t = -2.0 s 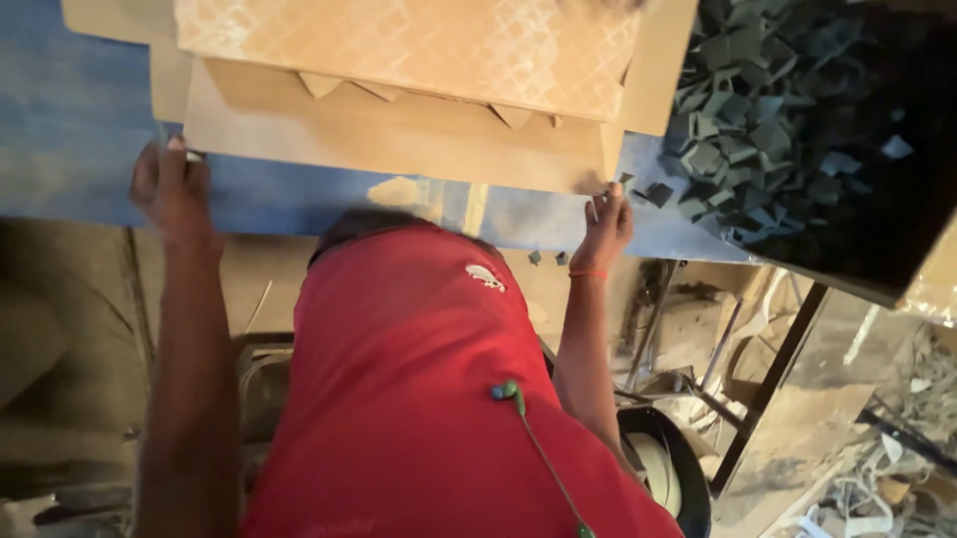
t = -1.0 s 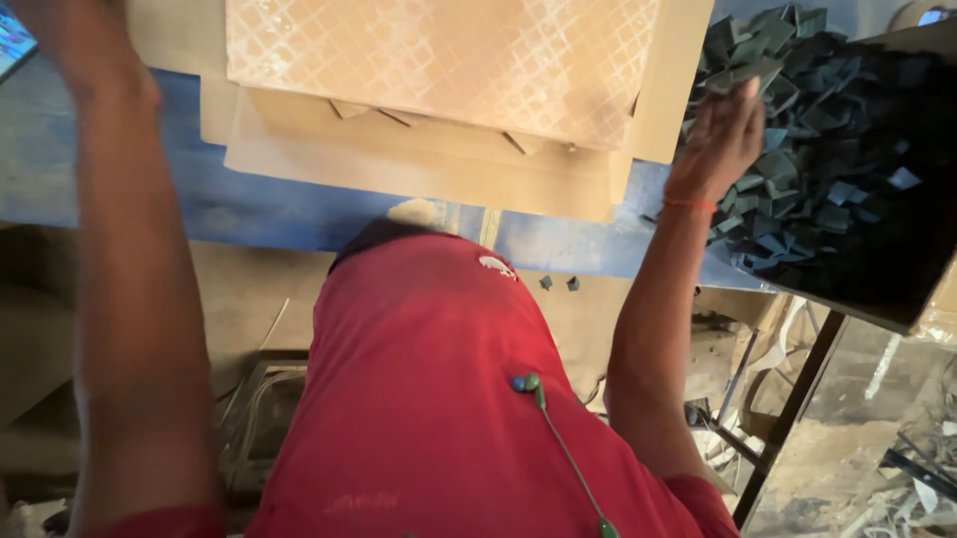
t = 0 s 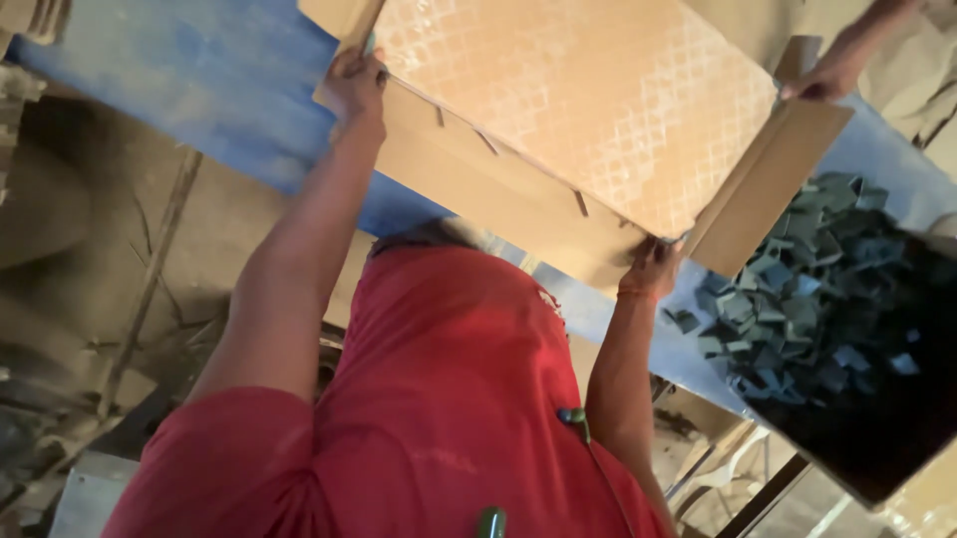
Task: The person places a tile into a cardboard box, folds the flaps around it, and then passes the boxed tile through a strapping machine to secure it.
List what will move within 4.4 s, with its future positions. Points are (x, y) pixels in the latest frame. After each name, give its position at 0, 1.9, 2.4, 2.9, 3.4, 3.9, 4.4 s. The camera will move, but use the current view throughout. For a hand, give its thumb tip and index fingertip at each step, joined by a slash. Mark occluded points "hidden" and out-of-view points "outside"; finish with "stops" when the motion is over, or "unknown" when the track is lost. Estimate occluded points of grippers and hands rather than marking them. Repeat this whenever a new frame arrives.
yellow-brown cardboard box: (561, 120) (564, 135) (600, 163) (609, 126) (628, 49) (638, 30) (535, 228)
beige patterned tile: (568, 97) (568, 97) (568, 97) (568, 97) (656, 29) (667, 21) (545, 235)
left hand: (380, 52)/(364, 46) (379, 71)/(366, 77) unknown
right hand: (683, 244)/(677, 228) (641, 250)/(667, 214) (644, 254)/(638, 231) (636, 242)/(640, 228) (653, 202)/(711, 186) (652, 202)/(676, 186) (533, 326)/(573, 327)

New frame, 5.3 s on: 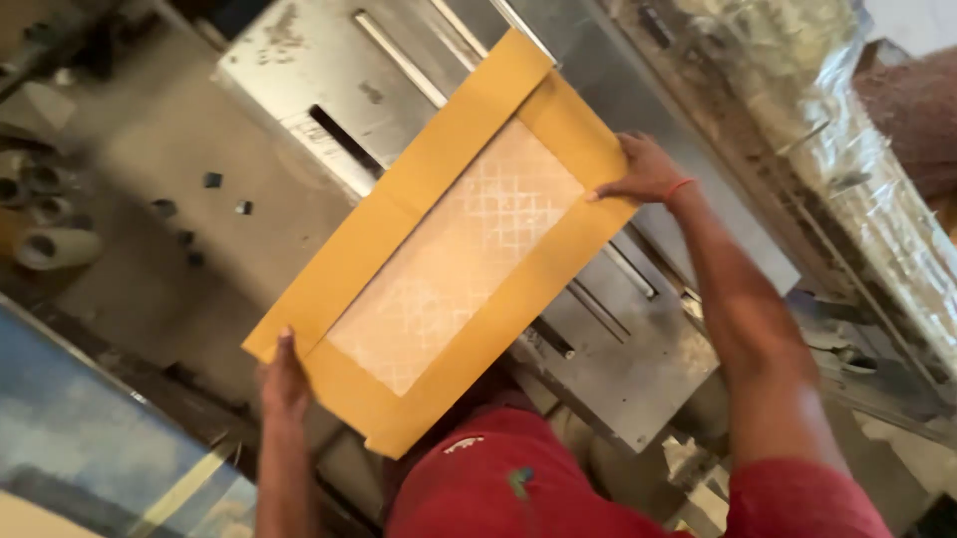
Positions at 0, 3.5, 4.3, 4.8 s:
yellow-brown cardboard box: (453, 254) (495, 225) (553, 193) (532, 200)
beige patterned tile: (453, 257) (498, 218) (557, 181) (536, 192)
left hand: (282, 330)/(283, 326) (363, 301)/(367, 291) (445, 230)/(403, 240) (441, 245)/(418, 248)
right hand: (592, 201)/(595, 147) (729, 111)/(770, 79) unknown

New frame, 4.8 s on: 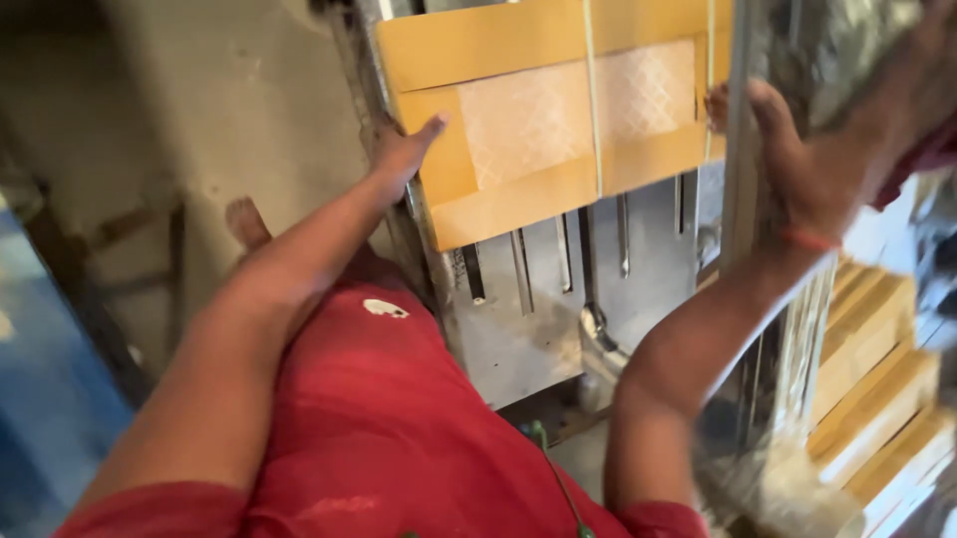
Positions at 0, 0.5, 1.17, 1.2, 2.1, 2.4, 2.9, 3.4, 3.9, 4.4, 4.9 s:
yellow-brown cardboard box: (568, 117) (535, 102) hidden hidden hidden hidden hidden hidden hidden hidden hidden
beige patterned tile: (576, 112) (542, 113) hidden hidden hidden hidden hidden hidden hidden hidden hidden
dark green corner protector: hidden hidden hidden hidden hidden outside outside outside outside (6, 402) outside
left hand: (440, 120)/(402, 120) (161, 215)/(167, 215) outside outside outside outside outside outside outside outside/(13, 383) outside
right hand: (744, 115)/(912, 33) (606, 59)/(645, 19) outside outside outside outside outside outside outside outside outside

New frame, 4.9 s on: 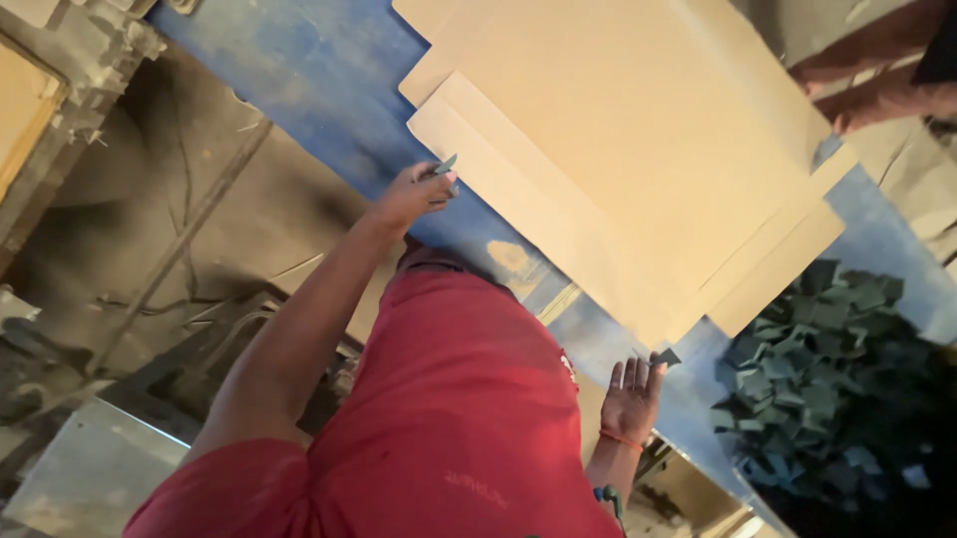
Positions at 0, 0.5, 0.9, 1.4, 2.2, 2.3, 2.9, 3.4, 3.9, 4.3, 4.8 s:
dark green corner protector: (444, 167) (448, 156) (449, 162) (447, 169) (446, 169) (446, 166) (446, 165) (448, 166) (443, 167) (431, 90) (460, 78)
dark green corner protector: (665, 357) (671, 335) (660, 345) (662, 349) (663, 349) (662, 348) (660, 348) (660, 345) (658, 343) (700, 333) (693, 312)
left hand: (452, 176)/(452, 179) (456, 161)/(459, 168) (458, 171)/(457, 172) (456, 179)/(458, 179) (454, 177)/(454, 181) (453, 176)/(453, 179) (454, 175)/(450, 181) (455, 177)/(453, 181) (450, 176)/(448, 179) (444, 98)/(430, 85) (471, 87)/(464, 75)
right hand: (664, 371)/(652, 352) (676, 340)/(658, 332) (665, 353)/(648, 343) (667, 355)/(651, 348) (667, 357)/(649, 343) (667, 357)/(646, 344) (667, 357)/(648, 341) (668, 353)/(651, 338) (666, 350)/(648, 337) (704, 336)/(696, 329) (705, 314)/(693, 303)

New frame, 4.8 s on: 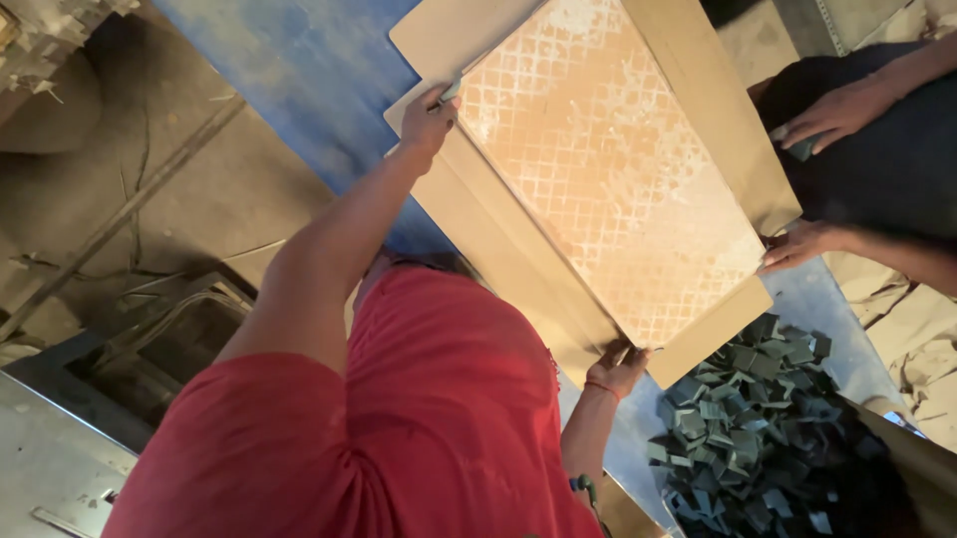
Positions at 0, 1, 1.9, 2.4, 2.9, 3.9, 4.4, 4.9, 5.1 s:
yellow-brown cardboard box: (598, 172) (598, 172) (596, 173) (593, 166) (593, 174) (594, 169) (591, 174) (557, 187) (492, 231)
beige patterned tile: (607, 172) (607, 172) (607, 172) (607, 172) (607, 172) (586, 167) (582, 177) (549, 187) (484, 228)
left hand: (459, 102)/(454, 88) (456, 94)/(455, 81) (448, 93)/(418, 84) (447, 87)/(447, 75) (514, 134)/(461, 77) (452, 181)/(481, 90) (526, 55)/(520, 13) (538, 5)/outside (494, 51)/(479, 51)
right hand: (656, 353)/(647, 340) (645, 359)/(646, 346) (649, 354)/(634, 352) (646, 346)/(654, 340) (616, 334)/(641, 326) (623, 335)/(643, 320) (629, 315)/(657, 312) (595, 334)/(616, 332) (514, 379)/(542, 385)

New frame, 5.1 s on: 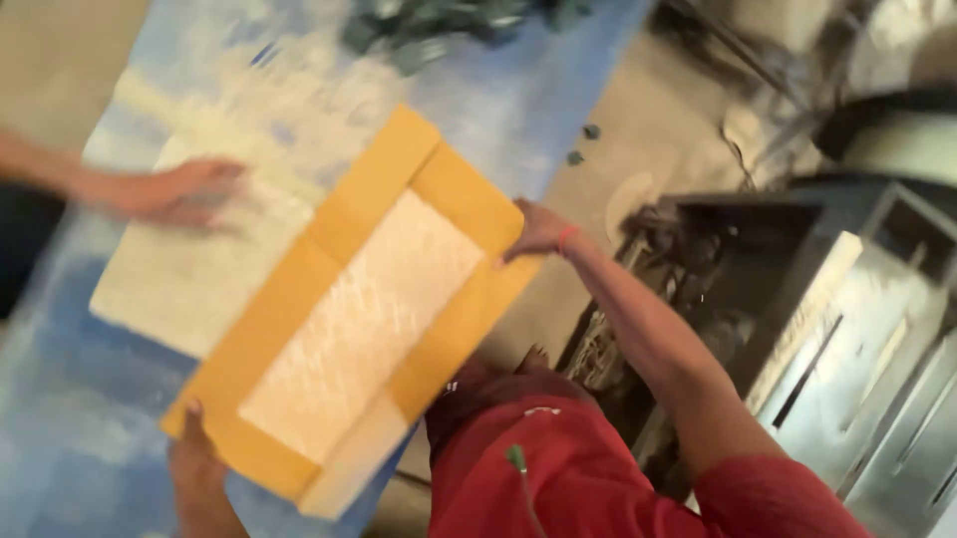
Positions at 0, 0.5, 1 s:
yellow-brown cardboard box: (359, 321) (589, 365) (729, 412)
beige patterned tile: (362, 324) (563, 364) (713, 409)
left hand: (185, 402)/(201, 395) (416, 301)/(412, 294) (673, 307)/(665, 282)
right hand: (499, 259)/(508, 200) (720, 446)/(746, 406) (789, 510)/(829, 506)

